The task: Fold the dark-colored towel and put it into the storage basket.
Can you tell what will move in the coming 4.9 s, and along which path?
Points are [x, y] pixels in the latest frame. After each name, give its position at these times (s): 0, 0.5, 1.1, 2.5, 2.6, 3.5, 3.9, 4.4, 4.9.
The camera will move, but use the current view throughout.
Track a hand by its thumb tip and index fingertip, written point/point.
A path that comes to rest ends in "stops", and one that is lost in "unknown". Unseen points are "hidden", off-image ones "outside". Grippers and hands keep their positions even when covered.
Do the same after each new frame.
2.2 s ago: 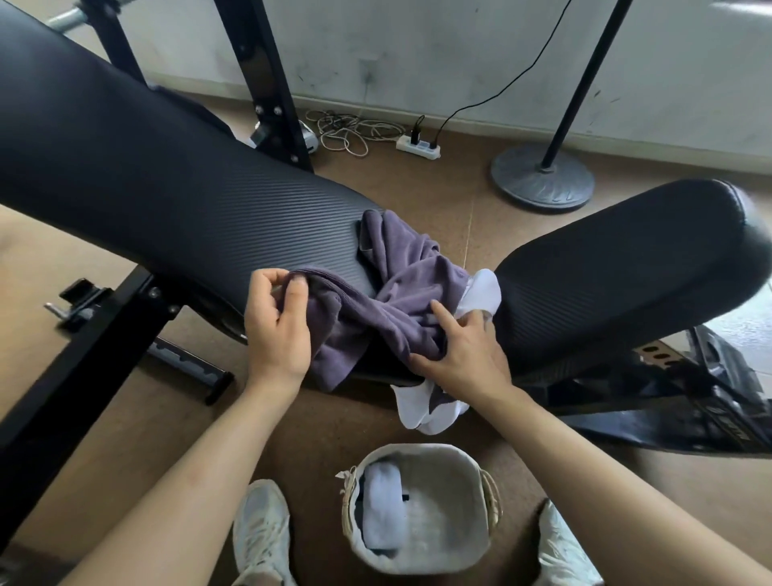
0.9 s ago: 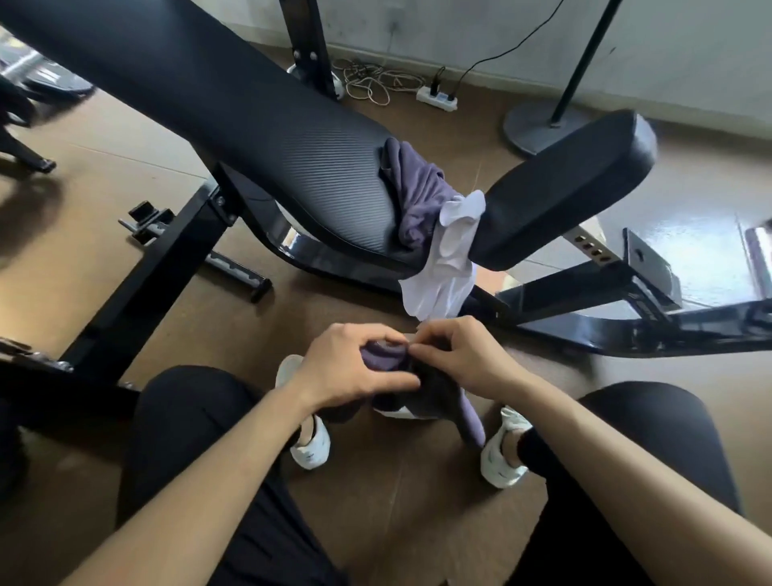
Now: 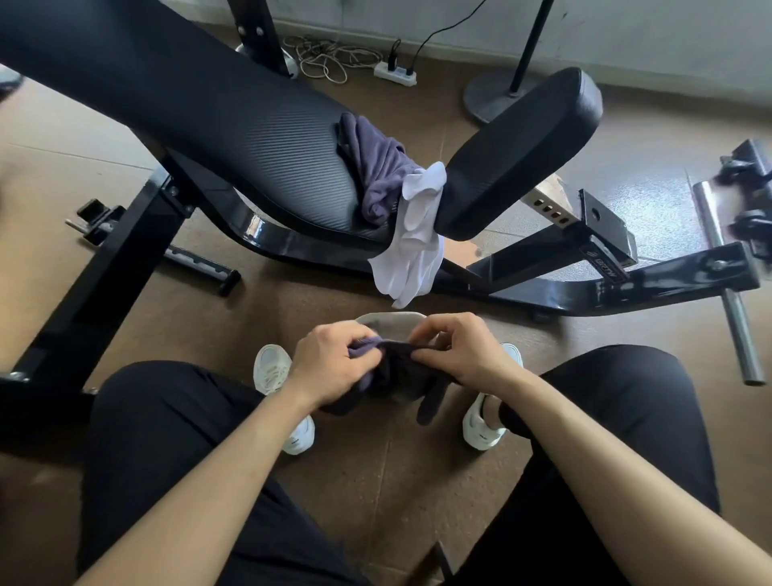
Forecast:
dark purple towel: [396, 372] [380, 349] [386, 337] [396, 348] [395, 346] [385, 378] [390, 364] stops
left hand: [377, 349]/[378, 335] [344, 320]/[347, 320] [331, 306]/[330, 302] [356, 333]/[354, 329] [353, 323]/[349, 323] [384, 337]/[391, 324] [382, 325]/[385, 314] [383, 332]/[387, 311] [382, 335]/[391, 314]
right hand: [414, 354]/[411, 345] [426, 339]/[427, 337] [457, 314]/[456, 315] [449, 320]/[449, 318] [449, 319]/[448, 317] [395, 337]/[397, 332] [399, 330]/[406, 330] stops

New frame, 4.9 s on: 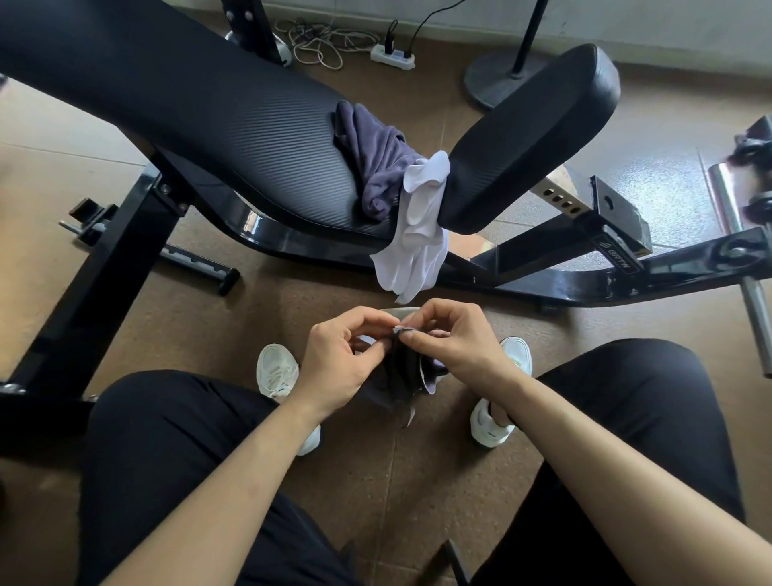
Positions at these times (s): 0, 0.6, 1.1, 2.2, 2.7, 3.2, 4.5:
dark purple towel: [401, 372] [407, 376] [386, 355] [345, 340] [362, 332] [377, 328] [396, 333]
left hand: [387, 342]/[396, 320] [395, 341]/[397, 329] [373, 318]/[377, 315] [280, 279]/[284, 274] [268, 286]/[271, 283] [277, 304]/[280, 296] [305, 301]/[302, 303]
right hand: [402, 336]/[407, 334] [399, 345]/[409, 339] [408, 346]/[404, 338] [419, 348]/[419, 343] [471, 327]/[466, 324] [470, 319]/[466, 302] [485, 293]/[489, 296]

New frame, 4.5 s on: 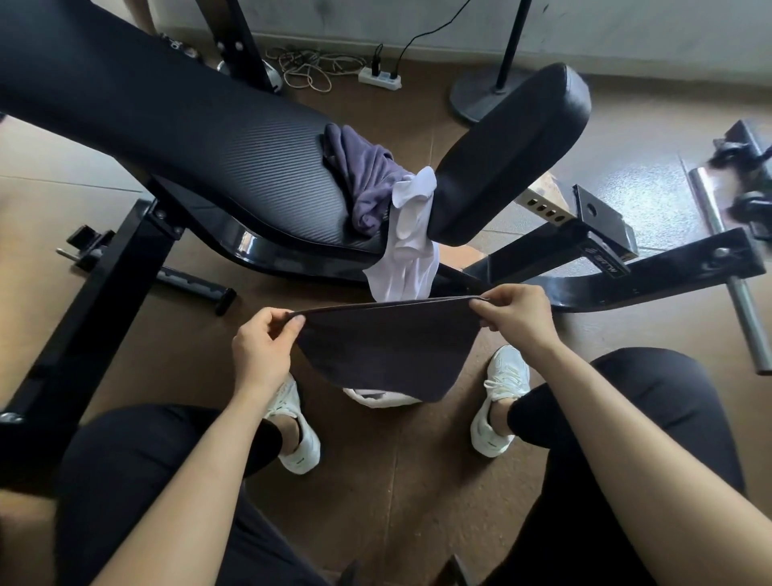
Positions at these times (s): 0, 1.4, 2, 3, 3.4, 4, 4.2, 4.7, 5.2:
dark purple towel: [388, 346] [374, 353] [361, 354] [407, 368] [405, 377] [349, 332] [351, 341] [366, 339] [391, 338]
left hand: [298, 318]/[295, 320] [365, 335]/[365, 324] [331, 329]/[329, 316] [402, 351]/[396, 311] [412, 352]/[398, 337] [294, 270]/[281, 273] [271, 294]/[259, 301] [265, 310]/[259, 317] [311, 319]/[303, 318]
right hand: [474, 302]/[479, 306] [399, 346]/[381, 326] [411, 339]/[409, 333] [407, 336]/[407, 318] [418, 347]/[410, 326] [413, 366]/[410, 355] [437, 354]/[437, 350] [461, 306]/[461, 304] [477, 299]/[478, 304]

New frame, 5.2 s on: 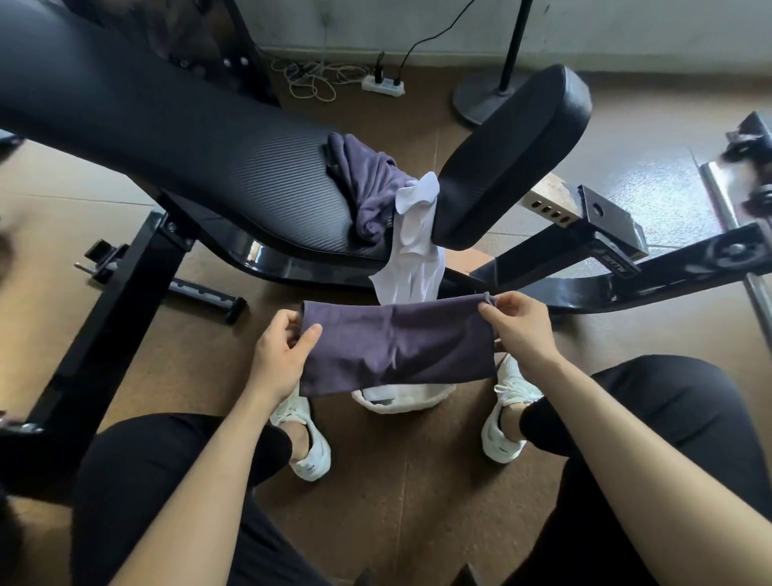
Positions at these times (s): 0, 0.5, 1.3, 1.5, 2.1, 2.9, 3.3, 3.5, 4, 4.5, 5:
dark purple towel: [396, 344] [397, 356] [385, 348] [391, 355] [393, 363] [391, 366] [388, 356] [390, 348] [380, 362] [402, 345] [420, 326]
left hand: [316, 327]/[308, 327] [382, 341]/[373, 334] [399, 356]/[384, 334] [394, 353]/[381, 335] [393, 351]/[383, 334] [386, 341]/[397, 335] [378, 339]/[379, 320] [357, 322]/[356, 311] [354, 323]/[354, 316] [403, 364]/[404, 327] [385, 363]/[379, 347]
right hand: [481, 303]/[482, 309] [418, 329]/[420, 325] [390, 338]/[400, 339] [398, 343]/[409, 340] [418, 341]/[404, 336] [409, 349]/[413, 337] [414, 365]/[410, 329] [425, 341]/[425, 328] [431, 363]/[394, 337] [419, 333]/[406, 321] [458, 322]/[445, 299]

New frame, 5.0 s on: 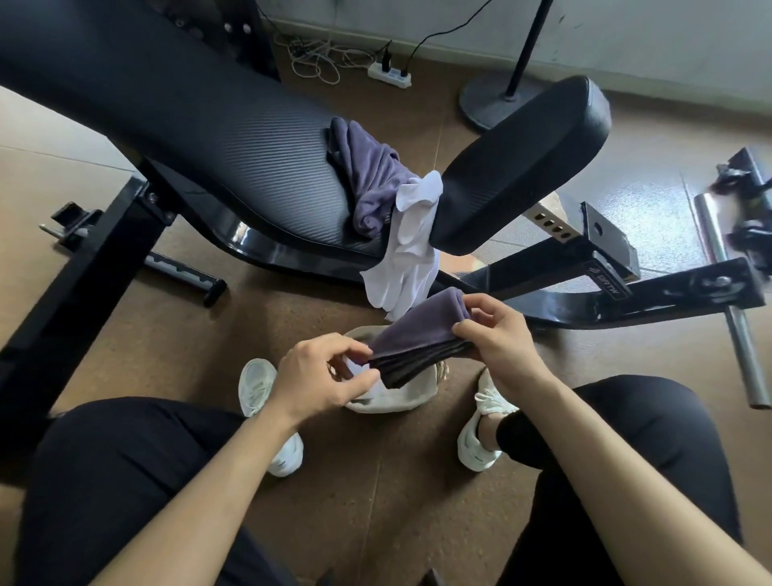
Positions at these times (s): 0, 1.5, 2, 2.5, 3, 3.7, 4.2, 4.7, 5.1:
dark purple towel: [419, 336] [384, 362] [385, 352] [386, 364] [385, 366] [387, 372] stops
dark purple towel: [369, 174] [369, 174] [369, 174] [369, 174] [369, 174] [369, 174] [344, 145] [275, 170] [242, 214]
left hand: [376, 371]/[370, 351] [390, 381]/[382, 352] [376, 374]/[376, 351] [376, 392]/[380, 370] [368, 397]/[377, 376] [366, 258]/[364, 251] [363, 210]/[360, 204] [277, 151]/[277, 146] [309, 239]/[305, 215]
right hand: [455, 333]/[444, 307] [386, 375]/[398, 351] [390, 367]/[397, 347] [393, 374]/[400, 345] [388, 392]/[386, 350] [396, 247]/[397, 248] [386, 204]/[380, 169] [370, 130]/[369, 126] [352, 221]/[352, 223]

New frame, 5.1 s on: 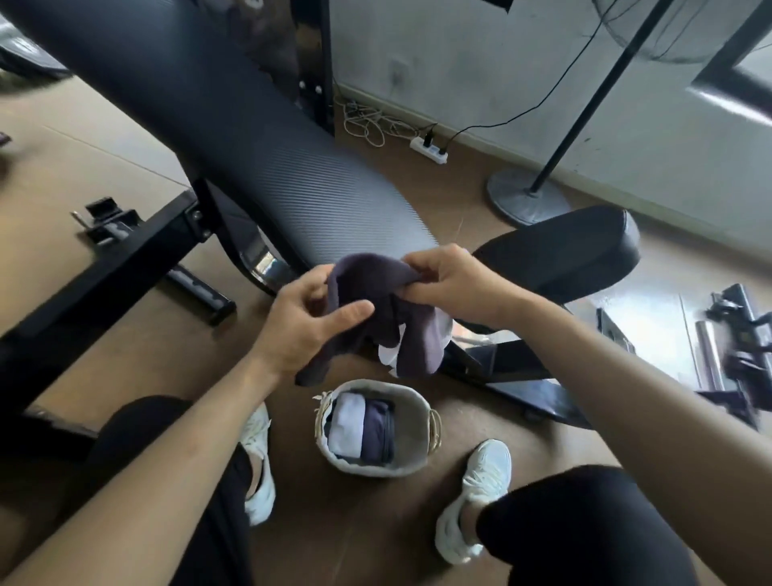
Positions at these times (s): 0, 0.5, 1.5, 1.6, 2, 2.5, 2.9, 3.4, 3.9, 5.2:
dark purple towel: [376, 308] [364, 475] [362, 515] [354, 508] [350, 460] [402, 468] [393, 534] [414, 476] [435, 469] [382, 499]
left hand: [369, 307]/[365, 281] [375, 453]/[374, 459] [367, 470]/[369, 455] [358, 458]/[363, 448] [295, 395]/[298, 393] [357, 451]/[367, 446] [394, 502]/[400, 489] [375, 508]/[370, 500] [351, 490]/[348, 497] [358, 475]/[357, 467]
right hand: [404, 294]/[407, 298] [416, 498]/[403, 480] [407, 528]/[411, 524] [406, 524]/[411, 519] [450, 504]/[452, 502] [461, 471]/[468, 436] [406, 495]/[404, 488] [477, 453]/[477, 454] [530, 428]/[527, 430] [403, 466]/[404, 470]

